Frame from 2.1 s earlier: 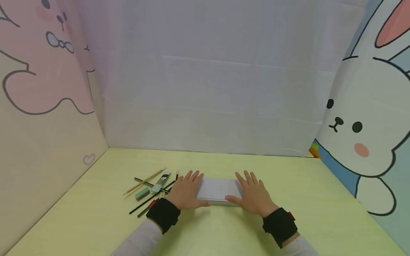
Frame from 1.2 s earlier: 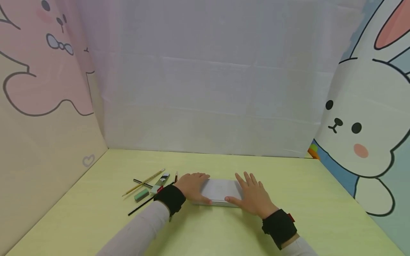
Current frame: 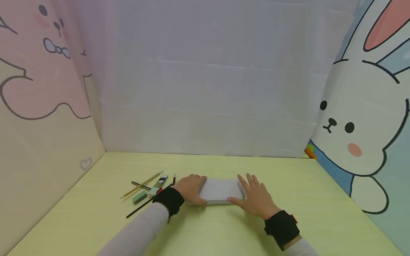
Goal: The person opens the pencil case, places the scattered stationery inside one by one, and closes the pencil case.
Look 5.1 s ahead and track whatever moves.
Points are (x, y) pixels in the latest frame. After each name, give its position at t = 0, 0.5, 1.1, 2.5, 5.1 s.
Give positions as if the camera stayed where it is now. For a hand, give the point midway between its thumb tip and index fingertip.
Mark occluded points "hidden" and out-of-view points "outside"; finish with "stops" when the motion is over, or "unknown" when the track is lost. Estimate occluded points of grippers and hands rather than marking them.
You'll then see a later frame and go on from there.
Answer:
white pencil case: (218, 191) (211, 183) (218, 178) (229, 183) (225, 187)
left hand: (206, 191) (201, 185) (211, 185) (221, 193) (199, 178)
right hand: (234, 188) (239, 183) (238, 174) (238, 161) unknown

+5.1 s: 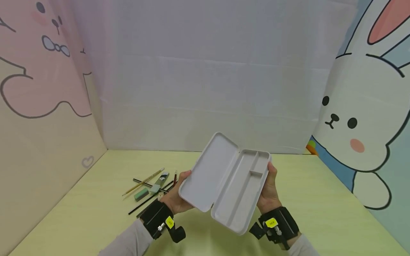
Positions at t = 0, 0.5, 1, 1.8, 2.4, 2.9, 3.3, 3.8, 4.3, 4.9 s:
white pencil case: (226, 183) (229, 176) (229, 172) (222, 176) (221, 191) (222, 199) (224, 192) stops
left hand: (200, 175) (197, 170) (202, 174) (194, 177) (192, 180) (195, 183) (191, 179) (176, 178) (164, 190) (162, 197)

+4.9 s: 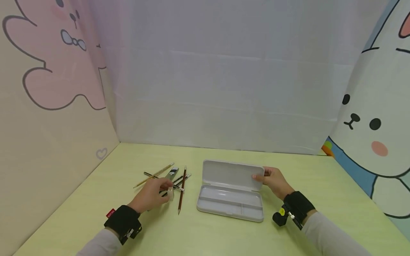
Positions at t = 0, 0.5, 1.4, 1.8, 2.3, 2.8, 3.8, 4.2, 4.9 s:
beige eraser: (170, 194) (170, 194) (172, 194) (173, 194) (185, 189) (208, 188) (254, 204) (253, 206) (252, 207)
left hand: (171, 191) (171, 192) (174, 192) (175, 193) (187, 189) (209, 188) (256, 204) (255, 206) (252, 206)

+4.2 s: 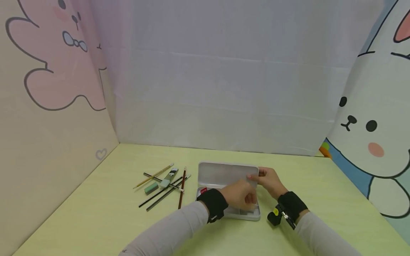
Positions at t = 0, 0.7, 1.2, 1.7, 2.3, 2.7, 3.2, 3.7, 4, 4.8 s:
green eraser: (151, 188) (151, 188) (151, 188) (151, 188) (151, 188) (151, 188) (153, 187) (153, 185) (157, 180) (195, 185)
left hand: (253, 206) (251, 206) (246, 204) (213, 192) (176, 185) (154, 184) (153, 187) (152, 186) (157, 183) (195, 188)

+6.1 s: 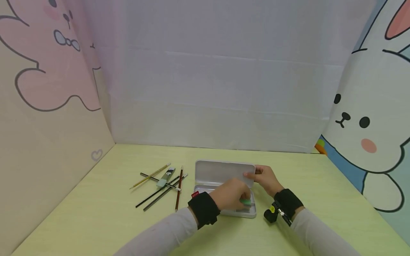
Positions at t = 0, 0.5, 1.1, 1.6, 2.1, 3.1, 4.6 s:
green pencil lead box: (166, 178) (166, 178) (166, 178) (166, 178) (166, 178) hidden (173, 170)
left hand: (246, 205) (247, 209) (244, 210) (243, 208) (238, 206) (173, 171) (167, 173)

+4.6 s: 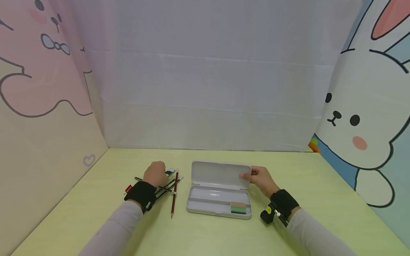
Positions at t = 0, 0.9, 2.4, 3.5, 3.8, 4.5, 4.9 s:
green pencil lead box: (168, 174) (194, 188) (217, 205) (217, 206) (217, 207) stops
left hand: (162, 176) (192, 190) (216, 205) (216, 205) (218, 206) (214, 202) (196, 194)

